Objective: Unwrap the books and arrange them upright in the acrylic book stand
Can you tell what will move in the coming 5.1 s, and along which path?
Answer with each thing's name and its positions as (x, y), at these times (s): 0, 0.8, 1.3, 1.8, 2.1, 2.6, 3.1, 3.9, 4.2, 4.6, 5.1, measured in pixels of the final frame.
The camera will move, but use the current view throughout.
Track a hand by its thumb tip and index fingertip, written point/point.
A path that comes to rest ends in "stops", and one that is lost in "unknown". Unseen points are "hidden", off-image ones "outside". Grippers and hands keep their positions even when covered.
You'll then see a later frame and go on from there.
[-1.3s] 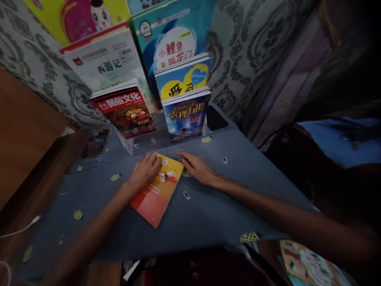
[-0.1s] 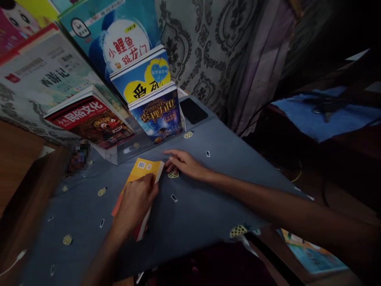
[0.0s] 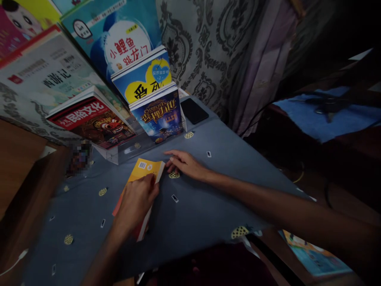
orange and yellow paperback book: (139, 197) (140, 197) (141, 198) (142, 198) (142, 198) (142, 198) (141, 197) (145, 197) (143, 193) (146, 182) (144, 181)
left hand: (155, 182)/(156, 182) (153, 181)/(156, 184) (153, 181)/(156, 185) (153, 181)/(156, 184) (152, 181)/(156, 183) (152, 180)/(156, 183) (153, 181)/(156, 184) (131, 190)/(134, 180) (127, 193)/(127, 184) (134, 192)/(133, 185) (162, 203)/(161, 190)
right hand: (169, 159)/(161, 154) (170, 159)/(161, 156) (169, 159)/(159, 155) (169, 158)/(160, 154) (169, 157)/(160, 153) (168, 157)/(159, 153) (169, 156)/(159, 151) (168, 176)/(167, 179) (158, 175)/(154, 174) (152, 161)/(146, 158) (153, 167)/(148, 160)

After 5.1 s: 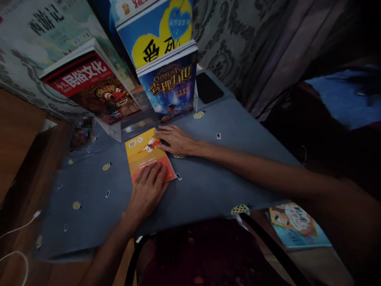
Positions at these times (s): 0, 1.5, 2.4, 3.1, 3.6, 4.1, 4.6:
orange and yellow paperback book: (149, 159) (150, 159) (148, 159) (151, 170) (169, 223) (146, 190) (147, 165)
left hand: (167, 181)/(167, 169) (162, 179)/(168, 170) (162, 182)/(168, 172) (142, 180)/(143, 163) (158, 236)/(158, 211) (110, 204)/(134, 179) unknown
right hand: (159, 146)/(153, 139) (175, 166)/(162, 169) (174, 180)/(170, 184) (182, 208)/(162, 189) (202, 252)/(186, 252) (161, 194)/(162, 188) (143, 127)/(151, 131)

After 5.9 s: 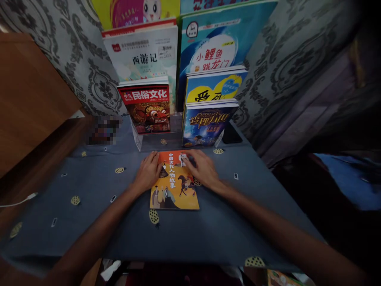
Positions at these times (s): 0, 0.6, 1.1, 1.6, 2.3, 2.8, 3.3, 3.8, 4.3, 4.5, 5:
left hand: (160, 163)/(161, 154) (161, 163)/(162, 154) (180, 166)/(184, 159) (192, 213)/(205, 204) (190, 206)/(204, 198) (162, 161)/(164, 153) (162, 154)/(165, 152) (162, 154)/(164, 153) (160, 162)/(162, 152) (159, 169)/(162, 155) (157, 197)/(159, 162)
right hand: (185, 161)/(181, 155) (184, 164)/(177, 153) (187, 159)/(179, 151) (187, 158)/(179, 152) (187, 163)/(179, 156) (188, 163)/(180, 157) (186, 158)/(179, 152) (186, 158)/(179, 149) (184, 161)/(180, 149) (183, 163)/(179, 149) (183, 177)/(180, 151)

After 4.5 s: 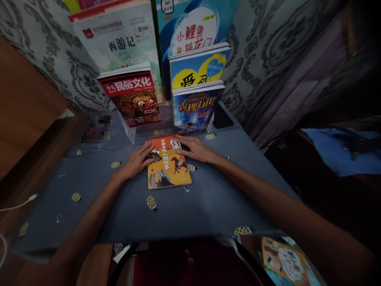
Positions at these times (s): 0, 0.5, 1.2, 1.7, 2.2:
left hand: (153, 159)/(155, 146) (152, 186)/(152, 153) (158, 176)/(158, 153) (182, 146)/(182, 138) (179, 158)/(180, 146)
right hand: (176, 152)/(172, 138) (176, 164)/(172, 140) (185, 188)/(177, 154) stops

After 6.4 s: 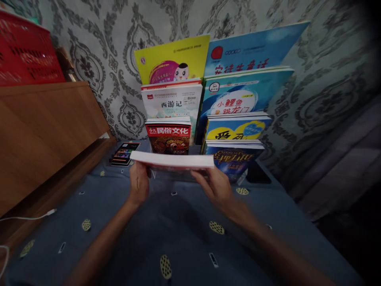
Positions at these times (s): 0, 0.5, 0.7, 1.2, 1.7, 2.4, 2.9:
left hand: (139, 160)/(148, 172) (147, 151)/(155, 158) (147, 150)/(155, 156) (151, 150)/(150, 149) (152, 151)/(153, 147) stops
right hand: (193, 172)/(188, 165) (188, 163)/(186, 160) (186, 164)/(185, 163) (187, 164)/(185, 154) (189, 165)/(185, 152) (189, 164)/(186, 150) (189, 165)/(186, 149)

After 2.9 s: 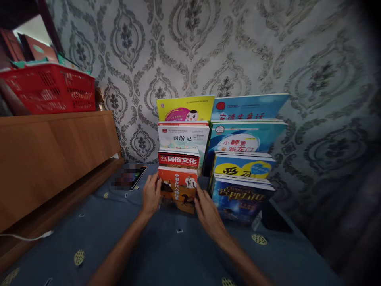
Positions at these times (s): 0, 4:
black book with orange stripes: (129, 176) (130, 211)
left hand: (160, 178)/(163, 174) (131, 209)/(131, 200)
right hand: (196, 198)/(194, 180) outside

